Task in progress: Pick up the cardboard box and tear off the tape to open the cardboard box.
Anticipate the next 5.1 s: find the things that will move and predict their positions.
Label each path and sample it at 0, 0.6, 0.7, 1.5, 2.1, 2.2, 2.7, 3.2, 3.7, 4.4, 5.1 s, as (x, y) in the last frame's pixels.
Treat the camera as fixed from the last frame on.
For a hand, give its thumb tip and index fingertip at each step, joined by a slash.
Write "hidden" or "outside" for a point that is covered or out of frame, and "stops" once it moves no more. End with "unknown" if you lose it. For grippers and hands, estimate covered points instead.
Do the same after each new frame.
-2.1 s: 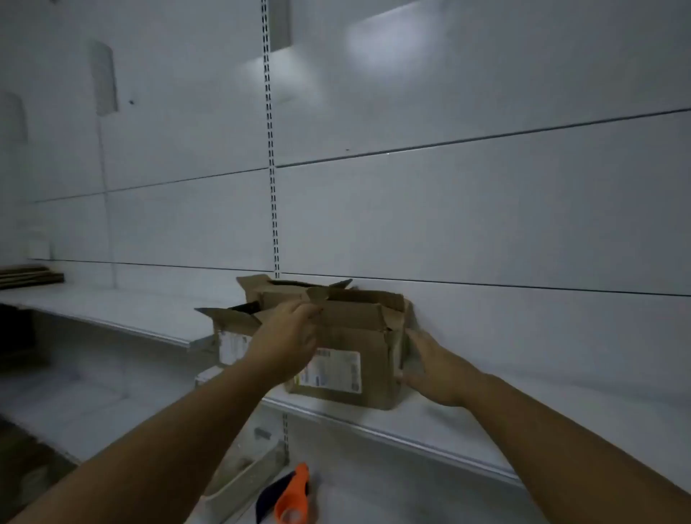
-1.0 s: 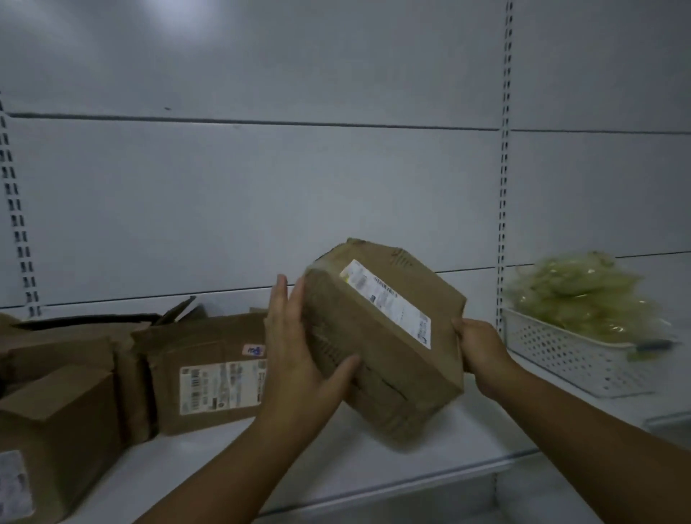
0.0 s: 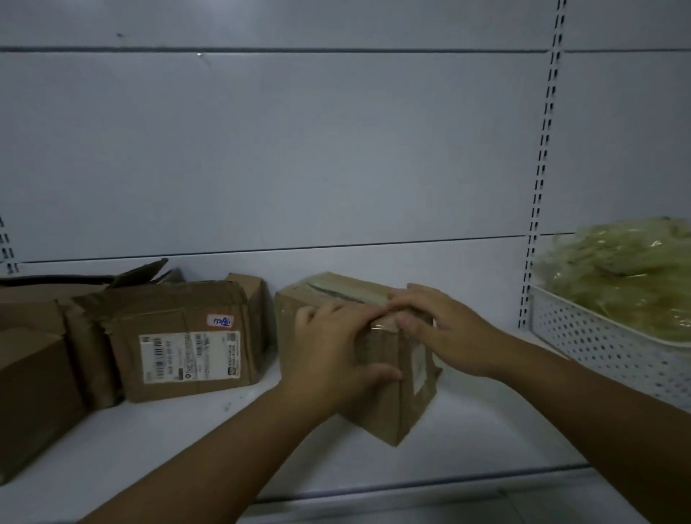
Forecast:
cardboard box with yellow-marked label: (362, 351) (358, 352) (355, 355) (363, 354) (382, 361) (373, 361) (408, 374) (405, 375) (406, 370) (406, 370) (390, 369)
left hand: (403, 371)/(394, 301) (364, 357)/(362, 298) (364, 358)/(362, 296) (393, 344)/(363, 284) (354, 367)/(379, 317) (337, 362)/(371, 321) (320, 335)/(315, 320) (318, 345)/(333, 352) (334, 350)/(336, 356) (339, 356)/(320, 270) (377, 307)/(369, 312)
right hand: (395, 314)/(380, 305) (394, 302)/(376, 282) (382, 342)/(356, 322) (435, 271)/(434, 277) (443, 267)/(434, 242) (434, 303)/(404, 270) (363, 342)/(373, 307) (357, 359)/(343, 297) (354, 362)/(345, 296) (357, 363)/(348, 299) (391, 332)/(393, 278)

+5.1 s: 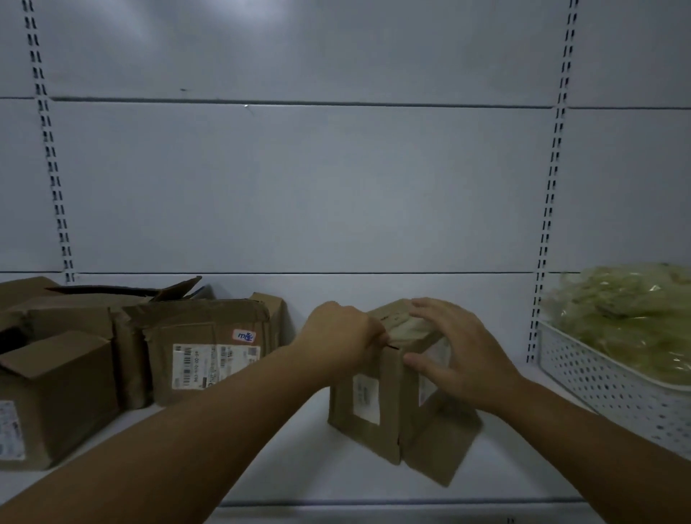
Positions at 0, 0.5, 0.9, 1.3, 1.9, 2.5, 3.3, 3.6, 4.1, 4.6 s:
cardboard box with yellow-marked label: (397, 389) (420, 392) (424, 392) (420, 383) (410, 392) (405, 389) (396, 381) (396, 384) (411, 396) (394, 390)
small scrap of clear tape: hidden hidden hidden (422, 346) (399, 343) (390, 325) (300, 277) (336, 291) (332, 295) (369, 276)
left hand: (389, 330)/(381, 335) (439, 333)/(414, 340) (437, 336)/(430, 342) (413, 339)/(403, 346) (423, 346)/(381, 372) (397, 346)/(384, 360) (299, 278)/(310, 277) (362, 357)/(356, 291) (341, 346)/(345, 293) (378, 306)/(381, 269)
right hand: (400, 354)/(404, 305) (428, 363)/(448, 350) (437, 372)/(454, 363) (424, 368)/(426, 350) (406, 391)/(408, 359) (385, 381)/(393, 355) (391, 376)/(408, 362) (395, 365)/(395, 340) (423, 351)/(418, 336) (417, 319)/(428, 328)

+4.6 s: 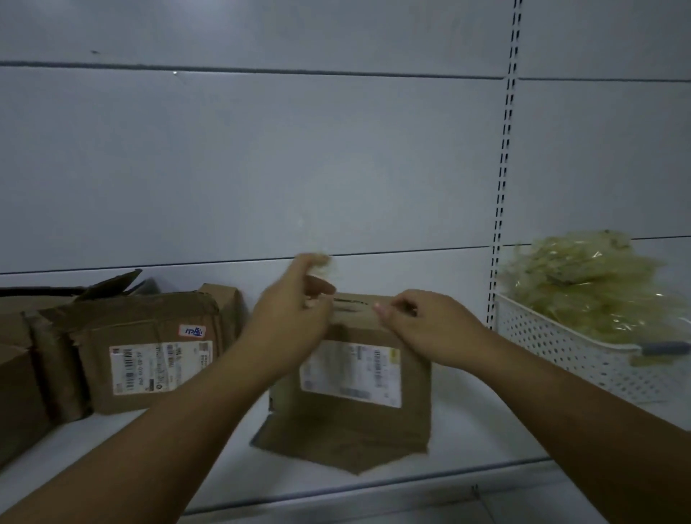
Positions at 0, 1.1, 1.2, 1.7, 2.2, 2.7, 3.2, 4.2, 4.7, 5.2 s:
cardboard box with yellow-marked label: (351, 376) (326, 385) (326, 387) (330, 385) (323, 393) (321, 399) (345, 385) (347, 384) (348, 374) (351, 374)
small scrap of clear tape: (318, 259) (345, 278) (351, 279) (354, 279) (370, 278) (376, 276) (380, 271) (320, 268) (348, 269) (347, 269)
long strip of clear tape: (347, 315) (347, 315) (347, 315) (392, 333) (413, 301) (423, 282) (405, 315) (384, 299) (405, 301) (448, 241)
left hand: (330, 290)/(331, 251) (362, 299)/(353, 277) (353, 299)/(353, 281) (349, 310)/(360, 279) (371, 312)/(385, 278) (391, 340)/(390, 284) (441, 363)/(404, 276) (322, 373)/(327, 261) (381, 364)/(362, 266) (345, 308)/(357, 257)
right hand: (372, 301)/(385, 309) (355, 401)/(373, 364) (369, 387)/(385, 366) (424, 316)/(425, 325) (435, 262)/(440, 264) (446, 249)/(430, 238) (410, 342)/(406, 331) (405, 291)/(388, 310) (432, 290)/(413, 302) (465, 230)/(445, 246)

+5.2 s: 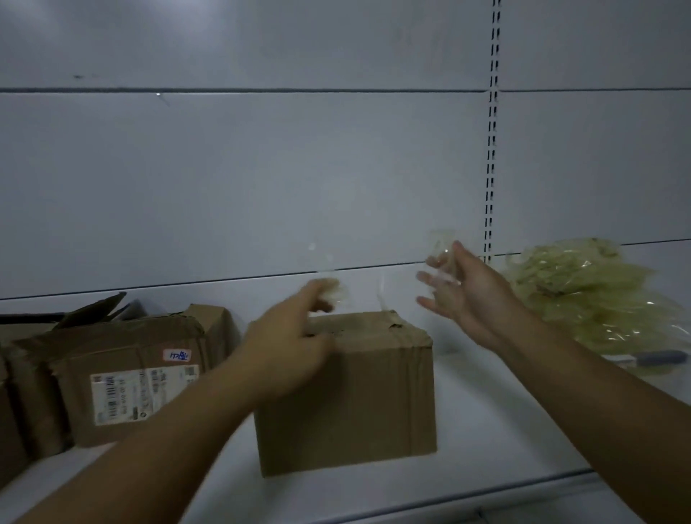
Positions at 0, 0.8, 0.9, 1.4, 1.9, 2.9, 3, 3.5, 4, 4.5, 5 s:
cardboard box with yellow-marked label: (345, 391) (345, 392) (343, 390) (331, 388) (333, 388) (320, 351) (320, 351) (320, 351) (320, 351) (320, 351) (349, 381)
small scrap of clear tape: (333, 286) (386, 304) (380, 285) (424, 290) (433, 289) (561, 229) (554, 207) hidden hidden hidden hidden
long strip of clear tape: (435, 254) (499, 273) (490, 279) (491, 341) (526, 464) (587, 255) (572, 252) hidden hidden hidden hidden
left hand: (331, 327)/(342, 274) (398, 333)/(399, 302) (391, 328)/(395, 284) (440, 309)/(424, 286) (439, 315)/(434, 292) (559, 223)/(574, 225) (561, 214)/(562, 210) (592, 302)/(589, 294) (557, 295)/(565, 280) (437, 251)/(453, 234) (375, 339)/(372, 341)
right hand: (452, 242)/(433, 259) (514, 240)/(517, 253) (504, 249)/(505, 263) (499, 314)/(507, 331) (518, 441)/(547, 453) (618, 279)/(642, 232) (681, 234)/outside (563, 280)/(555, 266) (618, 262)/(611, 259) (476, 270)/(467, 253) (396, 331)/(401, 334)

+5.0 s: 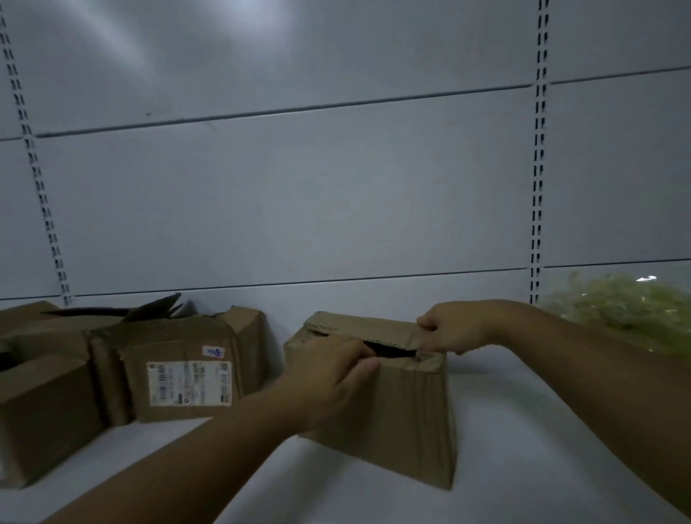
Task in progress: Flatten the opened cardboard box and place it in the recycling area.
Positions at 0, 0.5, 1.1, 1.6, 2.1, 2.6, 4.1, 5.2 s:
cardboard box with yellow-marked label: (378, 391) (353, 393) (361, 418) (393, 430) (388, 420) (514, 432) hidden outside
left hand: (377, 353)/(380, 355) (320, 491)/(345, 470) (251, 403)/(199, 360) (223, 413)/(227, 427) (264, 437)/(279, 398) (365, 404)/(385, 425) unknown
right hand: (409, 346)/(419, 349) (356, 320)/(362, 344) (314, 364)/(322, 401) (343, 414)/(324, 457) (401, 416)/(452, 384) (632, 461)/(649, 456) unknown

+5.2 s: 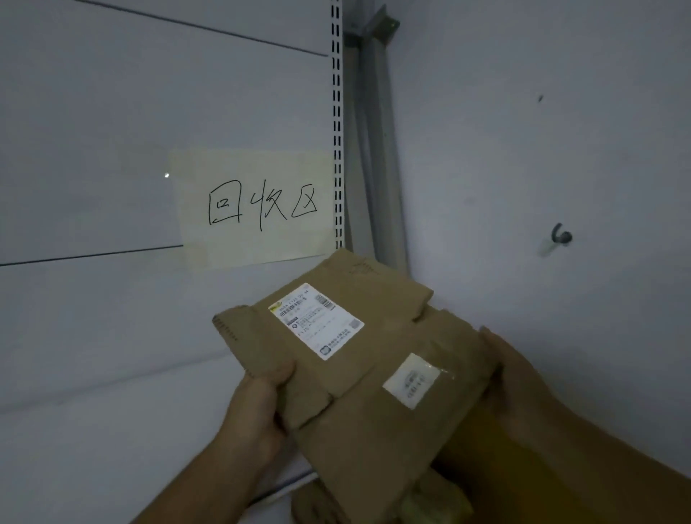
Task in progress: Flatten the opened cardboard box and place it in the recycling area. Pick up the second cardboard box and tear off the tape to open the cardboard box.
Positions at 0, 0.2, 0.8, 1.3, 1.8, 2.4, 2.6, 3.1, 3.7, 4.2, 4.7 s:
cardboard box with yellow-marked label: (356, 367) (334, 376) (337, 396) (347, 391) hidden hidden hidden hidden hidden hidden hidden
left hand: (297, 363)/(297, 340) (280, 369)/(285, 362) (288, 360)/(267, 365) (158, 409)/(139, 384) unknown
right hand: (470, 337)/(449, 346) (416, 346)/(410, 338) (345, 372)/(335, 354) (288, 358)/(282, 335) unknown

